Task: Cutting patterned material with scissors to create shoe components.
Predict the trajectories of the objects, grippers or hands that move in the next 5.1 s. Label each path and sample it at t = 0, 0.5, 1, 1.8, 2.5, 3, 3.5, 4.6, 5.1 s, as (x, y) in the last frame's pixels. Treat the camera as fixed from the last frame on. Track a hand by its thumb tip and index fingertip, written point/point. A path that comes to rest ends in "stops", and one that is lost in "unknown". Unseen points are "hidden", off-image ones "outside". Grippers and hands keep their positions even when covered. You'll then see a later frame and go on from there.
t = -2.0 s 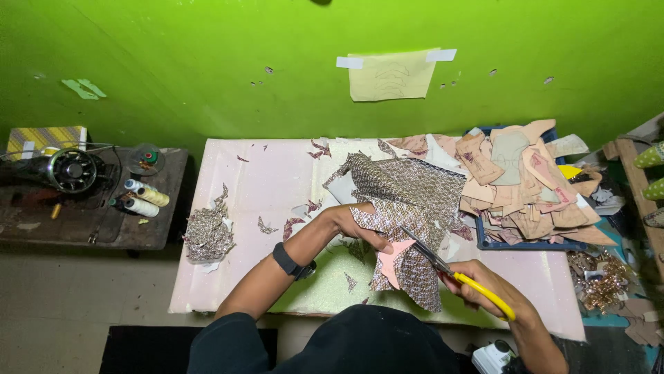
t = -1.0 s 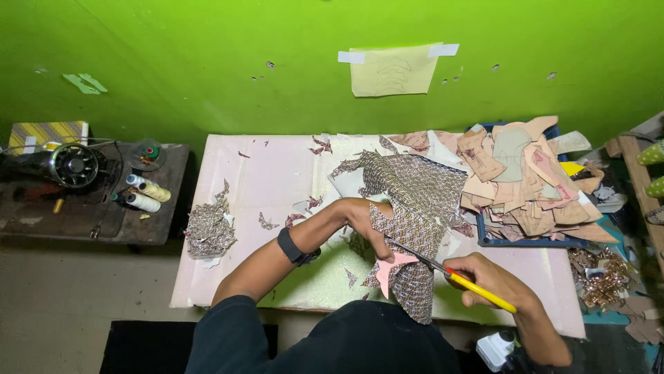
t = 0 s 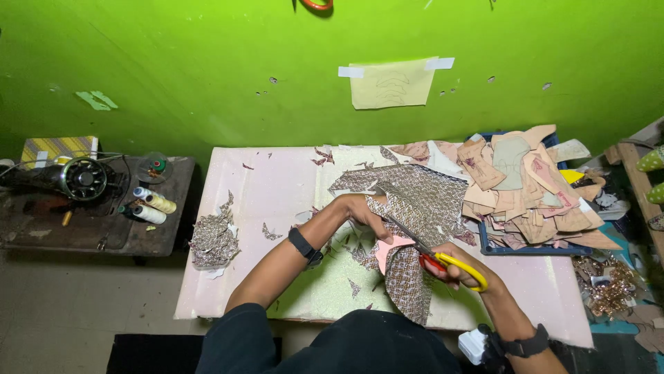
scissors with yellow and red handles: (436, 261) (454, 223) (452, 250) (598, 195) (647, 192) (637, 184) (635, 187) (632, 186) (621, 193)
pink pattern template: (386, 248) (337, 248) (355, 239) (534, 205) (569, 211) (565, 203) (566, 206) (564, 206) (553, 200)
brown patterned material sheet: (413, 216) (409, 233) stops
left hand: (386, 239)/(393, 236) (335, 243)/(352, 224) (350, 238)/(345, 221) (524, 207)/(513, 194) (565, 209)/(554, 203) (560, 205)/(550, 199) (559, 201)/(549, 199) (567, 209)/(549, 196) (565, 207)/(547, 192)
right hand: (456, 270)/(443, 275) (439, 235)/(450, 242) (437, 258)/(449, 264) (551, 205)/(573, 202) (592, 202)/(614, 198) (585, 194)/(604, 190) (584, 194)/(606, 192) (578, 199)/(599, 195) (572, 202)/(593, 198)

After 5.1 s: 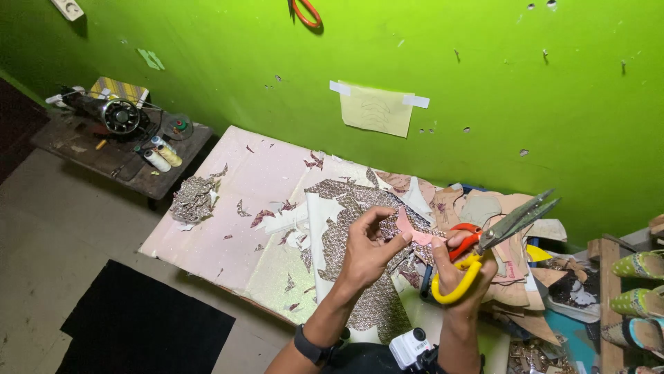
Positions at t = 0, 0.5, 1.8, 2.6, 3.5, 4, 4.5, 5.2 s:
scissors with yellow and red handles: (478, 245) (460, 244) (423, 290) (421, 288) (422, 286) (425, 285) (425, 281) (473, 244)
pink pattern template: (412, 231) (404, 226) (394, 220) (396, 223) (398, 227) (402, 231) (404, 234) (401, 254)
left hand: (409, 234)/(401, 218) (407, 233)/(398, 208) (392, 230)/(388, 205) (395, 231)/(388, 204) (396, 239)/(388, 209) (400, 243)/(392, 215) (404, 247)/(389, 205) (397, 266)/(389, 213)
right hand: (436, 242)/(454, 243) (424, 243)/(440, 245) (418, 300)/(410, 301) (418, 297)/(410, 300) (414, 301)/(419, 305) (419, 303)/(420, 305) (418, 299)/(421, 302) (435, 259)/(442, 249)

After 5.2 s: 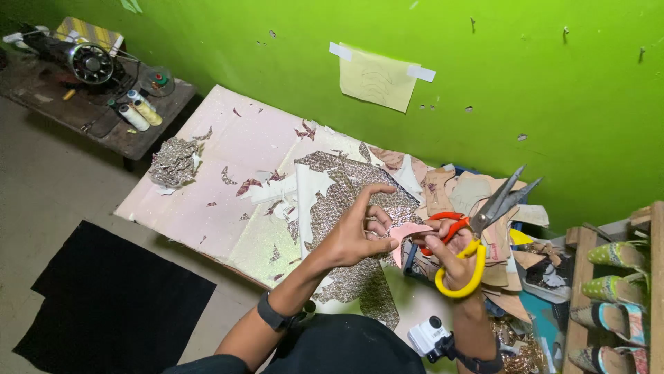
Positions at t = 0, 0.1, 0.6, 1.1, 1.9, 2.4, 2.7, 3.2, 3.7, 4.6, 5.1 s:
scissors with yellow and red handles: (473, 229) (472, 226) (449, 237) (452, 248) (423, 288) (420, 287) (421, 286) (420, 287) (418, 286) (412, 286) (412, 286)
pink pattern template: (400, 234) (398, 239) (392, 244) (387, 243) (364, 243) (361, 250) (359, 251) (361, 253) (363, 252) (371, 260) (374, 261)
left hand: (397, 245)/(393, 191) (394, 252)/(390, 193) (392, 241)/(390, 233) (390, 241)/(399, 227) (370, 243)/(381, 239) (370, 251)/(382, 249) (369, 253)/(378, 251) (371, 257)/(384, 255) (375, 257)/(387, 253) (379, 264)/(394, 260) (382, 266)/(396, 262)
right hand: (433, 241)/(441, 232) (427, 240)/(439, 234) (416, 238)/(430, 237) (421, 251)/(432, 250) (424, 309)/(430, 304) (418, 308)/(434, 301) (420, 310)/(434, 300) (430, 315)/(443, 304) (427, 312)/(439, 302) (427, 318)/(434, 300) (425, 317)/(430, 297)

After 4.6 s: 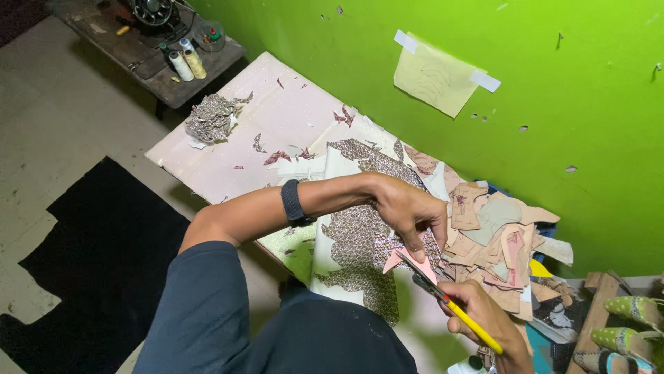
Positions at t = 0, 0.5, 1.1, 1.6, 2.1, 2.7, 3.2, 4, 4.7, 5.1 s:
scissors with yellow and red handles: (438, 293) (437, 293) (437, 291) (462, 283) (463, 243) (476, 238) (457, 233) (468, 237) (463, 243) (463, 240)
pink pattern template: (407, 259) (409, 261) (415, 259) (402, 194) (421, 215) (424, 233) (426, 245) (430, 226) (429, 218) (432, 215)
left hand: (416, 265)/(430, 264) (418, 268)/(431, 266) (423, 264)/(433, 265) (400, 187)/(406, 172) (414, 207)/(414, 194) (413, 222)/(408, 210) (413, 246)/(417, 238) (426, 232)/(423, 217) (414, 205)/(407, 216) (415, 207)/(406, 217)
right hand: (453, 328)/(456, 311) (450, 326)/(451, 308) (456, 326)/(446, 306) (462, 308)/(441, 283) (425, 249)/(441, 238) (442, 231)/(460, 233) (434, 233)/(444, 221) (439, 236)/(460, 235) (425, 243)/(455, 230) (429, 240)/(451, 237)

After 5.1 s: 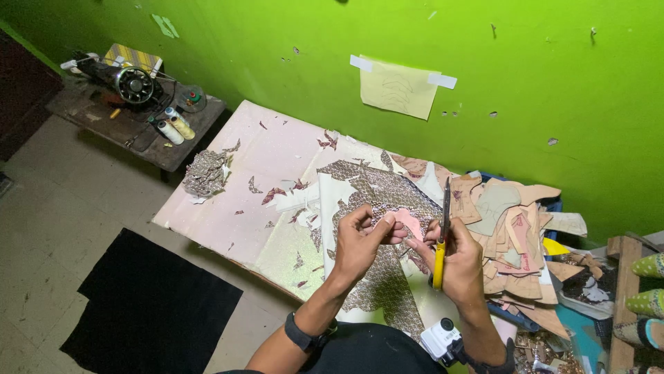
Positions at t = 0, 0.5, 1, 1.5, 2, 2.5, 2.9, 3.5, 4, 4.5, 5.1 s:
scissors with yellow and red handles: (443, 237) (452, 234) (450, 233) (452, 236) (459, 235) (446, 257) (434, 281) (461, 249) (466, 244) (470, 242) (463, 242)
pink pattern template: (407, 219) (411, 220) (411, 222) (410, 233) (406, 227) (393, 220) (394, 218) (404, 229) (414, 227) (417, 227) (407, 227)
left hand: (388, 216)/(382, 227) (393, 221)/(384, 229) (391, 219)/(396, 216) (397, 230)/(398, 224) (414, 239)/(409, 226) (398, 228)/(389, 212) (399, 224)/(391, 209) (410, 236)/(402, 222) (395, 222)/(402, 230) (403, 227)/(407, 233) (412, 234)/(407, 221)
right hand: (412, 244)/(431, 236) (423, 237)/(438, 237) (425, 238)/(441, 237) (420, 242)/(438, 242) (425, 237)/(444, 235) (426, 260)/(438, 260) (425, 283)/(426, 286) (427, 251)/(439, 254) (431, 249)/(447, 251) (433, 249)/(449, 248) (426, 251)/(443, 249)

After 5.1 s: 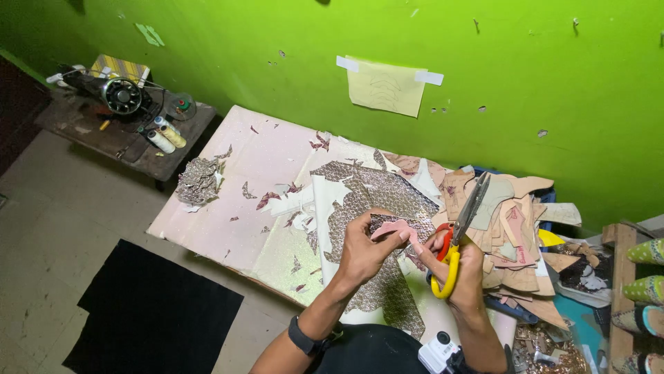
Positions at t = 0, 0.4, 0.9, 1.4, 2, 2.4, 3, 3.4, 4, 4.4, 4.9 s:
scissors with yellow and red handles: (455, 239) (456, 241) (429, 278) (423, 272) (425, 271) (427, 273) (426, 272) (426, 271) (425, 265) (427, 265) (440, 265)
pink pattern template: (398, 226) (395, 226) (383, 218) (387, 221) (388, 221) (388, 221) (393, 225) (394, 226) (392, 225) (394, 229) (384, 226)
left hand: (404, 233)/(398, 221) (401, 232)/(396, 220) (387, 222)/(381, 209) (393, 226)/(386, 214) (391, 226)/(385, 215) (392, 226)/(386, 214) (398, 231)/(390, 218) (399, 231)/(391, 220) (398, 231)/(391, 221) (400, 236)/(393, 224) (390, 232)/(384, 222)
right hand: (419, 250)/(436, 247) (421, 250)/(435, 250) (418, 285)/(425, 286) (411, 278)/(416, 279) (417, 281)/(421, 285) (418, 285)/(426, 289) (422, 285)/(421, 285) (421, 283)/(419, 285) (416, 275)/(421, 285) (418, 274)/(424, 284) (439, 270)/(423, 277)

